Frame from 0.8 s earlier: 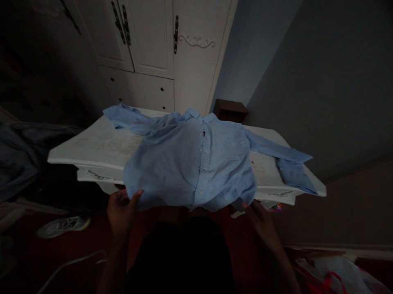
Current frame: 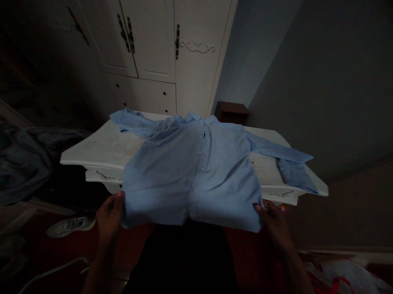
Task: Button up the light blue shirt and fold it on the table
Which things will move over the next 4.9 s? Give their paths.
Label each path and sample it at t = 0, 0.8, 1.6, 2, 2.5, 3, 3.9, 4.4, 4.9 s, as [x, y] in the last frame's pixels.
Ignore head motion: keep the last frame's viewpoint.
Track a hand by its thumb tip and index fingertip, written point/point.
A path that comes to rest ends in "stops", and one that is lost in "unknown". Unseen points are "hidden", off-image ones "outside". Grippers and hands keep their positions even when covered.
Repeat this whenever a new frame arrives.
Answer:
left hand: [123, 195]/[125, 198] [127, 199]/[123, 195] [198, 172]/[203, 172] [199, 168]/[202, 171] [199, 167]/[203, 168] [198, 164]/[205, 166] [200, 168]/[203, 163] [199, 168]/[203, 164] [197, 168]/[203, 164]
right hand: [254, 205]/[254, 203] [258, 218]/[261, 216] [208, 170]/[195, 166] [203, 171]/[203, 172] [204, 169]/[202, 170] [205, 167]/[201, 166] stops

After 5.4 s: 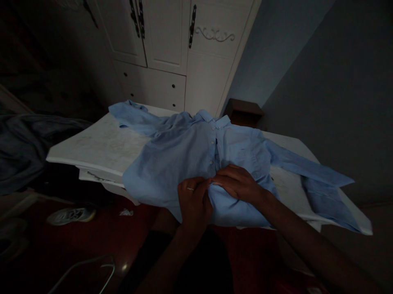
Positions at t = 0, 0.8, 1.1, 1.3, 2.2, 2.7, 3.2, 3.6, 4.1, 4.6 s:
left hand: [203, 188]/[212, 180] [206, 185]/[210, 177] [211, 184]/[211, 178] [208, 184]/[211, 178] [203, 187]/[210, 178] [205, 187]/[211, 182] [206, 186]/[210, 181] stops
right hand: [216, 184]/[212, 183] [213, 183]/[210, 179] [214, 182]/[210, 180] [214, 183]/[210, 180] [214, 181]/[210, 180] [218, 180]/[213, 182] [218, 181]/[211, 181] [218, 179]/[210, 181] [222, 177]/[215, 171] [211, 183]/[210, 181]

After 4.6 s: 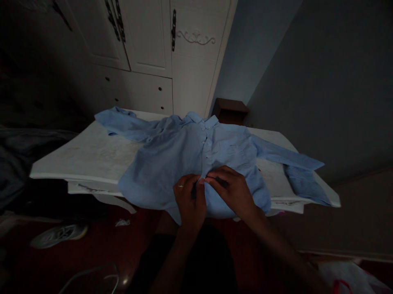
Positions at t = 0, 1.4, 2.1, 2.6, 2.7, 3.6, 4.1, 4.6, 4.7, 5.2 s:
left hand: [200, 181]/[202, 179] [196, 189]/[194, 180] [185, 191]/[179, 173] [200, 194]/[205, 180] [201, 197]/[204, 180] [200, 165]/[205, 166] [198, 161]/[202, 166] [201, 159]/[206, 162] [201, 159]/[206, 162] [207, 168]/[208, 162]
right hand: [205, 180]/[204, 178] [208, 188]/[208, 176] [227, 197]/[229, 173] [219, 169]/[206, 157] [215, 164]/[197, 156] [209, 160]/[207, 163] [205, 161]/[205, 164] [206, 160]/[207, 164] [206, 160]/[207, 163] [206, 162]/[205, 159]

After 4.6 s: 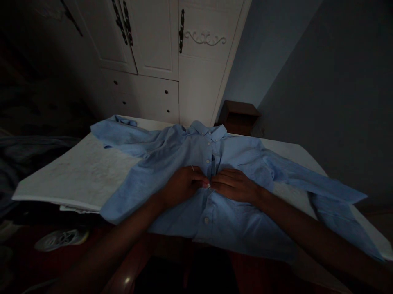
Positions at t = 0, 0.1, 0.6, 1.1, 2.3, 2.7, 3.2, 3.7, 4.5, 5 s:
light blue button-up shirt: [208, 178] [208, 179] [209, 179] [210, 178] [210, 181] [210, 181] [209, 182] [210, 182] [209, 183] [208, 186]
left hand: [206, 183]/[212, 187] [207, 183]/[212, 188] [213, 197]/[215, 188] [207, 193]/[210, 178] [209, 194]/[209, 185] [206, 194]/[208, 185] [206, 195]/[209, 190] [207, 195]/[209, 188] [206, 192]/[204, 187] [207, 190]/[203, 186]

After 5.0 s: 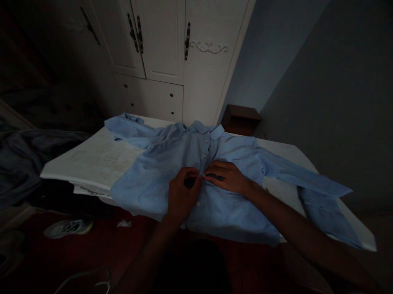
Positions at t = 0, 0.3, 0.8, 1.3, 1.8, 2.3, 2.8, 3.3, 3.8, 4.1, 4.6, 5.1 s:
left hand: [200, 176]/[197, 173] [200, 174]/[196, 172] [198, 173]/[193, 169] [198, 173]/[192, 169] [199, 177]/[197, 173] [173, 171]/[172, 160] [163, 179]/[157, 160] [187, 151]/[188, 146] [199, 159]/[202, 160] [200, 159]/[203, 161] [200, 159]/[203, 163] [202, 156]/[205, 160]
right hand: [205, 179]/[204, 177] [204, 179]/[203, 177] [204, 178]/[202, 177] [205, 178]/[203, 177] [204, 181]/[205, 178] [204, 179]/[202, 169] [230, 196]/[228, 171] [226, 176]/[220, 162] [213, 159]/[200, 153] [208, 156]/[208, 159] [206, 158]/[206, 160] [207, 157]/[204, 159]

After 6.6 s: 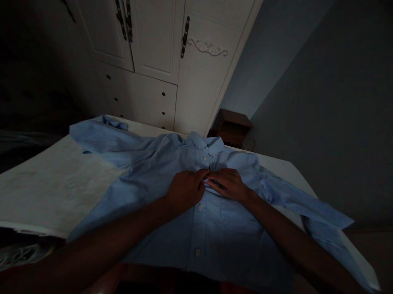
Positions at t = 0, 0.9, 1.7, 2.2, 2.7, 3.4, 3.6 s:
left hand: [202, 183]/[208, 172] [205, 183]/[208, 173] [204, 181]/[208, 175] [206, 181]/[209, 173] [205, 178]/[206, 172] [207, 177]/[208, 170] [208, 173]/[206, 174]
right hand: [207, 183]/[206, 179] [210, 181]/[206, 176] [213, 179]/[206, 176] [215, 179]/[209, 175] [217, 173]/[215, 169] [210, 178]/[210, 180] [209, 179]/[209, 181]

